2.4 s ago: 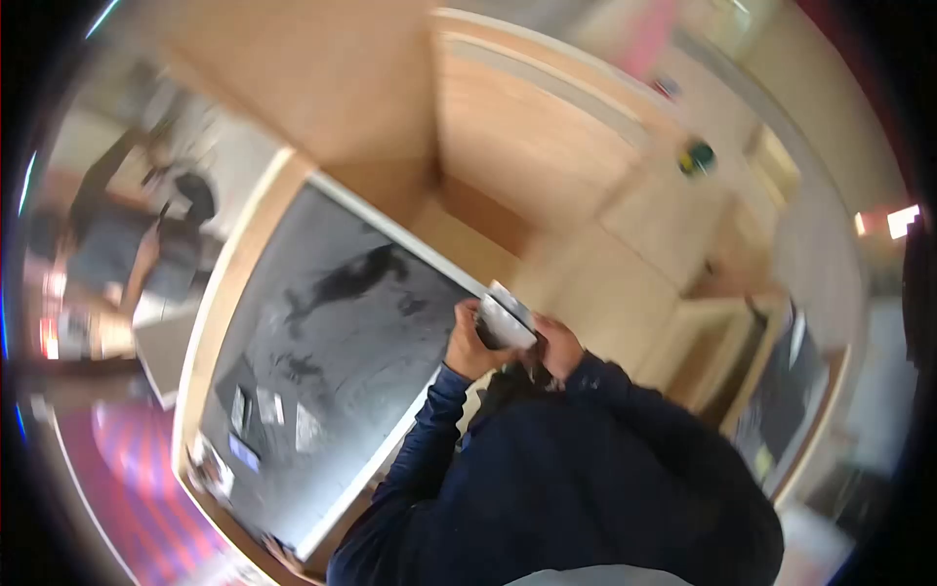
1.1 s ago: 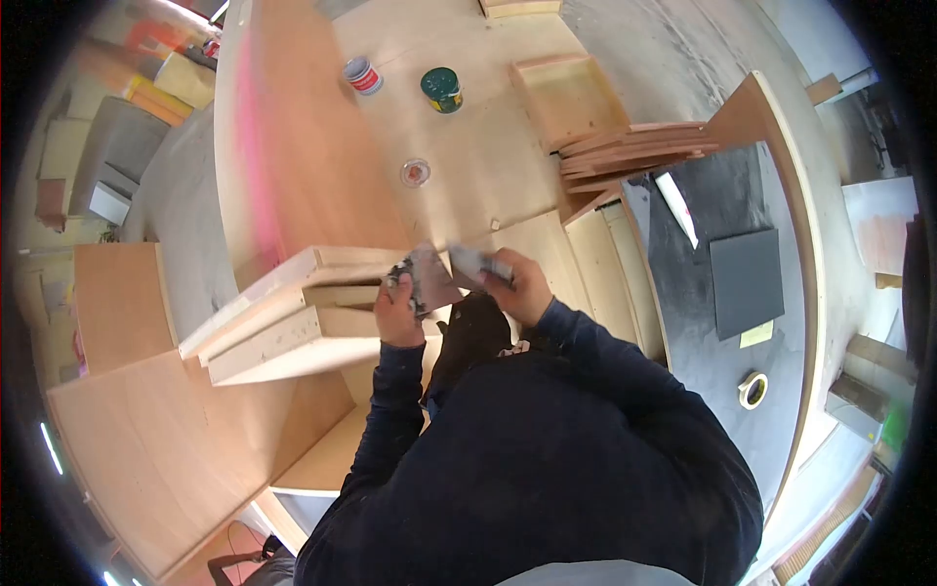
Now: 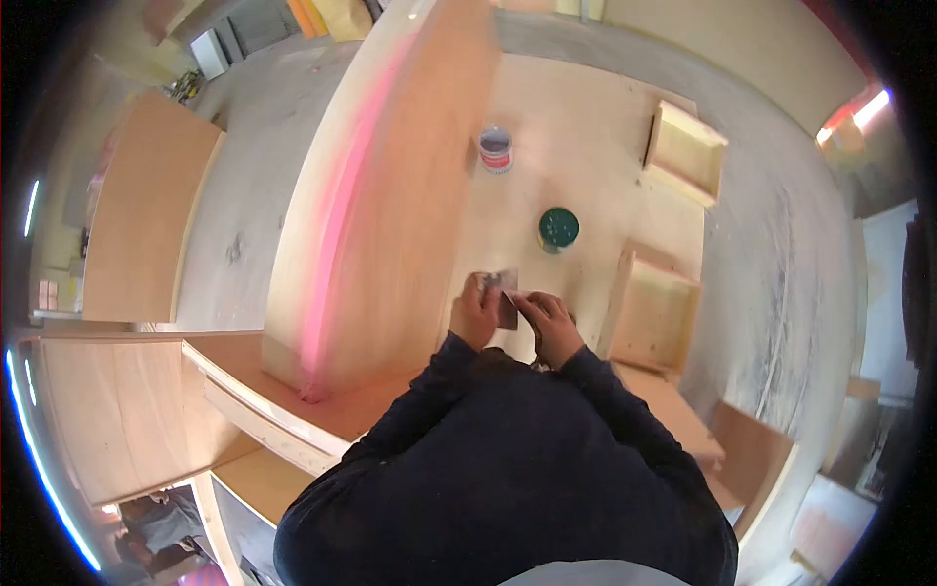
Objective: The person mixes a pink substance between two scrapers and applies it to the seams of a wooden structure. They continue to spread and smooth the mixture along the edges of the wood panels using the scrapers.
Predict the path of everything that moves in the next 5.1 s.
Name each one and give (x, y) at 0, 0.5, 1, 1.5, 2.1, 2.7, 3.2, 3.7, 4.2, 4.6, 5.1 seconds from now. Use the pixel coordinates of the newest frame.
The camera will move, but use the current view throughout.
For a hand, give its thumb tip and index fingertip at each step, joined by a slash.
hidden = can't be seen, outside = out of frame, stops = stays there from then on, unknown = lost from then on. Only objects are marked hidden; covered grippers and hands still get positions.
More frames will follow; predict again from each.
metal scraper with dark crusted grip: (502, 297) (500, 179) (490, 110) (556, 106) (516, 154) (466, 290) (458, 244) (447, 240) (430, 345) (433, 382) (434, 345)
grey metal scraper: (518, 303) (552, 186) (535, 89) (569, 84) (532, 89) (495, 168) (480, 160) (433, 158) (418, 276) (399, 307) (423, 277)
left hand: (493, 287)/(485, 278) (487, 171)/(483, 172) (471, 109)/(478, 106) (552, 106)/(549, 113) (513, 158)/(506, 166) (462, 296)/(459, 304) (455, 250)/(456, 256) (446, 246)/(448, 252) (431, 352)/(431, 356) (436, 388)/(438, 391) (434, 348)/(435, 352)
right hand: (537, 324)/(521, 299) (567, 197)/(546, 177) (543, 70)/(534, 82) (566, 71)/(560, 81) (523, 72)/(519, 82) (484, 157)/(480, 162) (468, 150)/(470, 158) (422, 151)/(420, 155) (405, 274)/(403, 271) (391, 310)/(391, 305) (421, 277)/(419, 274)

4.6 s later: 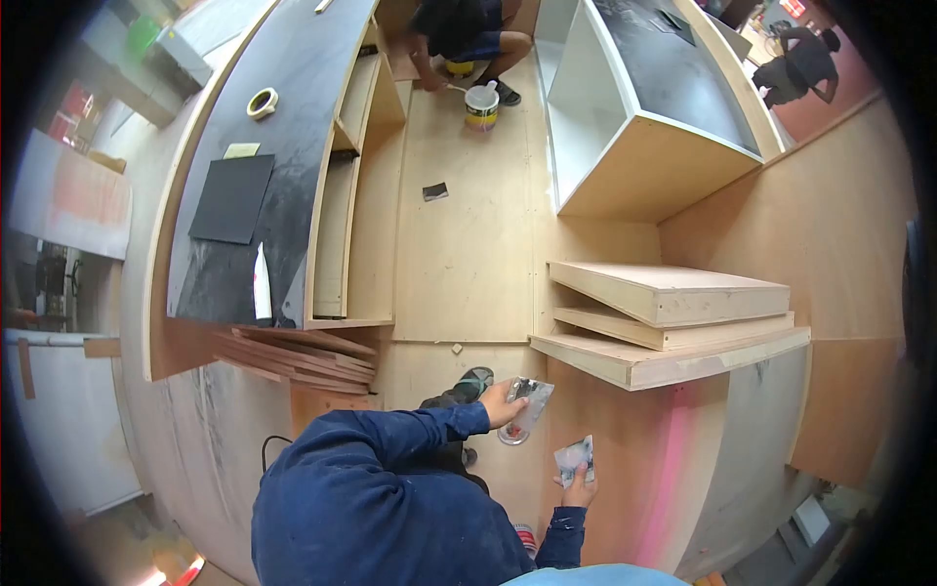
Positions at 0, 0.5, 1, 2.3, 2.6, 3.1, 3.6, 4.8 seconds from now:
metal scraper with dark crusted grip: (529, 401) (534, 441) (560, 486) (544, 455) (549, 434) (552, 439) (553, 442) (532, 437)
grey metal scraper: (575, 460) (557, 475) (517, 504) (541, 462) (534, 448) (528, 459) (540, 465) (523, 446)
left hand: (524, 400)/(522, 387) (532, 441)/(532, 429) (566, 481)/(562, 470) (539, 458)/(544, 460) (553, 433)/(557, 431) (555, 438)/(560, 430) (557, 441)/(557, 432) (534, 441)/(539, 427)
right hand: (582, 462)/(585, 455) (559, 478)/(562, 474) (523, 509)/(531, 501) (541, 457)/(546, 451) (531, 455)/(536, 446) (527, 463)/(526, 453) (534, 471)/(545, 462) (525, 446)/(535, 445)

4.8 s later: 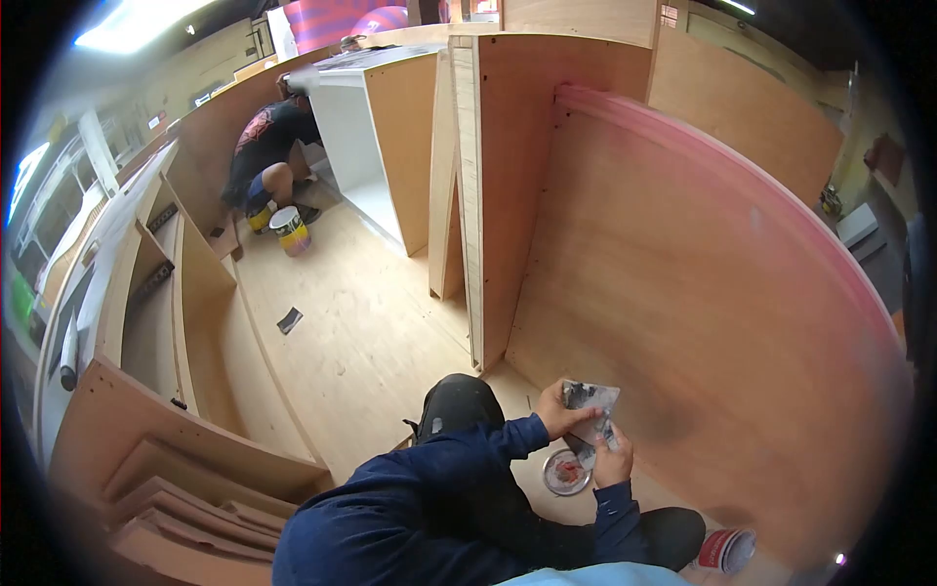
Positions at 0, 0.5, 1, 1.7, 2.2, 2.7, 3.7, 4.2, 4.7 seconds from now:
metal scraper with dark crusted grip: (590, 409) (592, 384) (604, 390) (596, 382) (593, 379) (598, 389) (589, 394) (593, 386) (591, 386)
grey metal scraper: (597, 439) (637, 414) (621, 408) (652, 414) (616, 419) (634, 419) (609, 431) (621, 416) (615, 408)
left hand: (598, 407)/(582, 391) (587, 378)/(583, 372) (599, 379)/(593, 382) (568, 356)/(585, 365) (597, 385)/(592, 370) (598, 390)/(591, 376) (600, 398)/(595, 392) (601, 387)/(599, 383) (601, 392)/(598, 380)
right hand: (600, 437)/(609, 422) (632, 427)/(638, 416) (610, 434)/(615, 405) (658, 418)/(672, 407) (626, 420)/(637, 405) (656, 417)/(632, 400) (612, 423)/(614, 424) (635, 411)/(623, 388) (613, 408)/(611, 393)

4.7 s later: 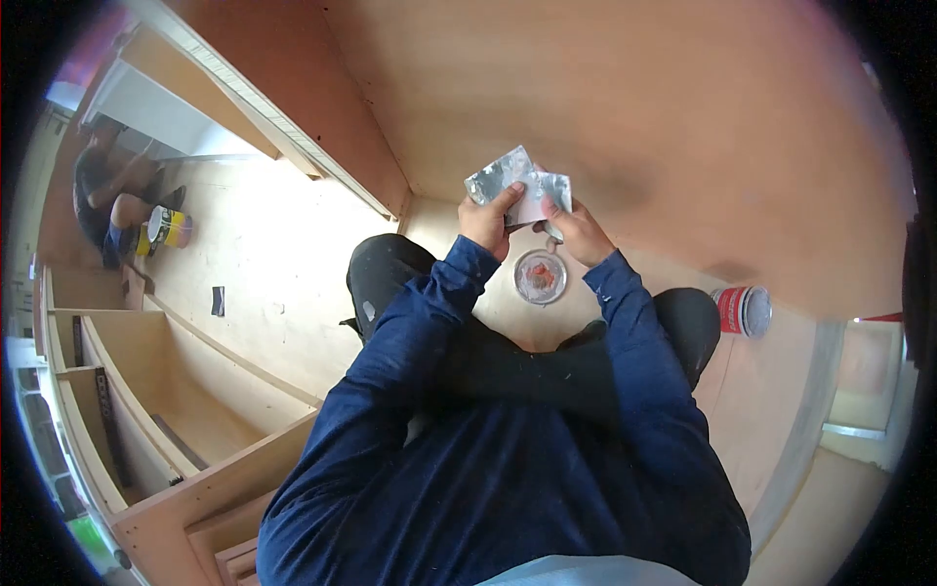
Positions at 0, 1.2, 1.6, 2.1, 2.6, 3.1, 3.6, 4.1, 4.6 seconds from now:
metal scraper with dark crusted grip: (505, 185) (454, 167) (459, 158) (442, 151) (391, 146) (389, 154) (390, 156) (391, 180) (394, 178)
grey metal scraper: (549, 198) (513, 179) (510, 160) (488, 167) (494, 245) (740, 358) (718, 331) (707, 330) (659, 345)
open putty can with red label: (742, 311) (742, 311) (742, 311) (742, 311) (742, 311) (742, 311) (742, 312) (731, 312) (704, 341)
left hand: (520, 187)/(510, 174) (447, 152)/(447, 154) (448, 154)/(444, 148) (430, 151)/(425, 144) (378, 158)/(376, 143) (388, 149)/(367, 144) (384, 150)/(361, 133) (377, 174)/(362, 164) (384, 173)/(368, 157)
right hand: (545, 200)/(537, 181) (521, 168)/(519, 160) (511, 162)/(517, 157) (499, 176)/(503, 166) (506, 252)/(508, 238) (764, 359)/(760, 348) (747, 321)/(733, 335) (726, 325)/(723, 331) (691, 349)/(676, 341)

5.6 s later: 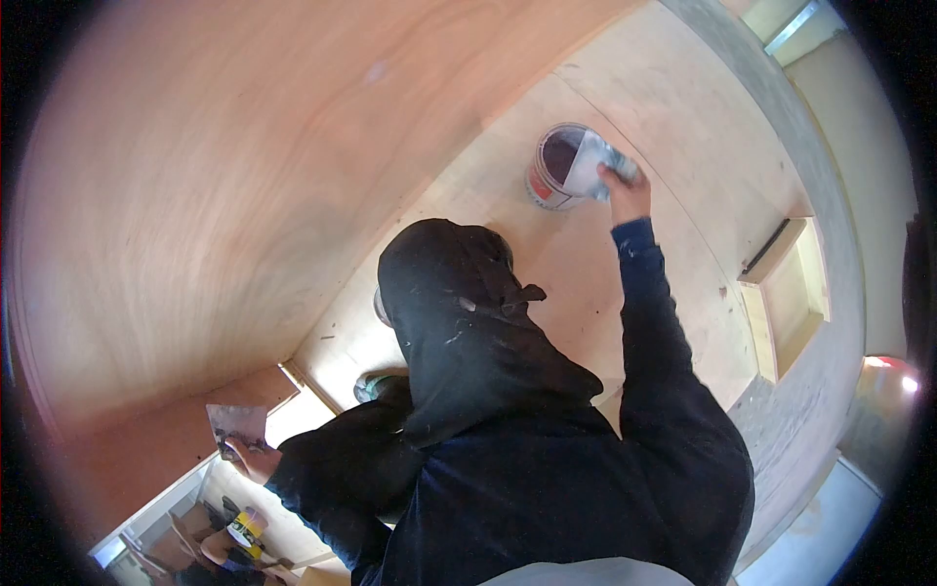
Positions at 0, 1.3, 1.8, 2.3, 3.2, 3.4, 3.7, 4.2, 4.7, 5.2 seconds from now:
metal scraper with dark crusted grip: (237, 428) (298, 236) (562, 151) (562, 138) (564, 121) (565, 121) (622, 137) (626, 108) (656, 126) (565, 165)
grey metal scraper: (597, 166) (585, 151) (630, 134) (603, 158) (594, 182) (605, 189) (720, 186) (625, 128) (667, 51) (676, 146)
left hand: (226, 442)/(225, 436) (265, 251)/(275, 235) (543, 126)/(552, 129) (549, 119)/(553, 119) (538, 109)/(546, 100) (537, 111)/(557, 104) (580, 143)/(590, 109) (624, 140)/(610, 129) (654, 133)/(635, 124) (544, 186)/(525, 170)
right hand: (599, 168)/(602, 163) (593, 155)/(594, 143) (637, 147)/(633, 128) (609, 167)/(603, 135) (596, 192)/(588, 163) (612, 197)/(611, 175) (734, 194)/(724, 173) (641, 142)/(631, 126) (688, 39)/(661, 34) (679, 167)/(681, 129)

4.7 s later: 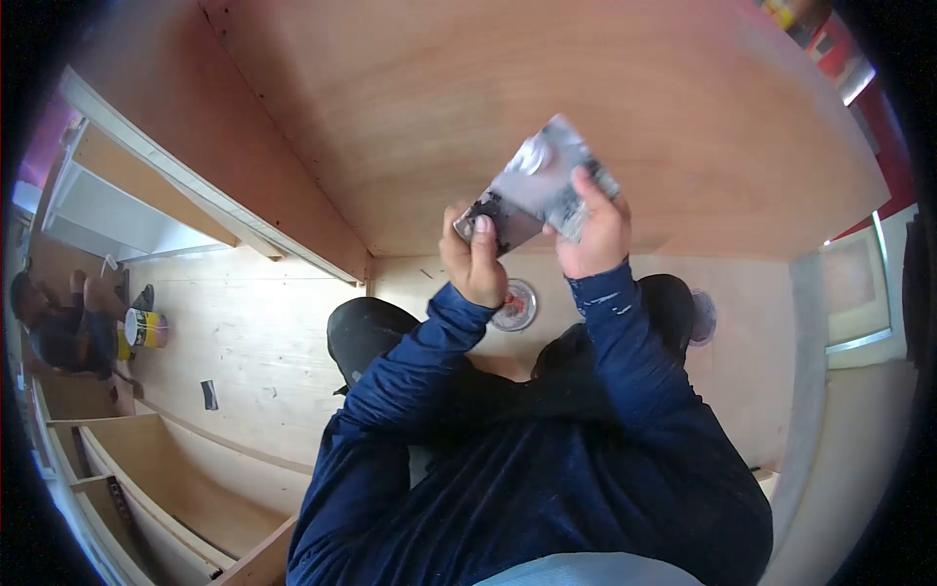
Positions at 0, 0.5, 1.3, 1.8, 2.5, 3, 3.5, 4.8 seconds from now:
metal scraper with dark crusted grip: (498, 217) (415, 200) (419, 210) (444, 223) (355, 209) (360, 199) (351, 205) (389, 208)
grey metal scraper: (559, 174) (433, 205) (531, 183) (534, 194) (513, 298) (499, 303) (492, 305) (451, 203)
left hand: (481, 215)/(484, 208) (391, 200)/(396, 190) (388, 203)/(400, 188) (409, 202)/(422, 189) (305, 182)/(323, 160) (311, 174)/(331, 164) (311, 176)/(333, 170) (360, 202)/(372, 195)
right hand: (585, 171)/(572, 162) (446, 227)/(424, 189) (559, 195)/(549, 170) (531, 189)/(516, 183) (524, 305)/(512, 297) (505, 320)/(498, 301) (499, 323)/(492, 307) (476, 238)/(425, 214)

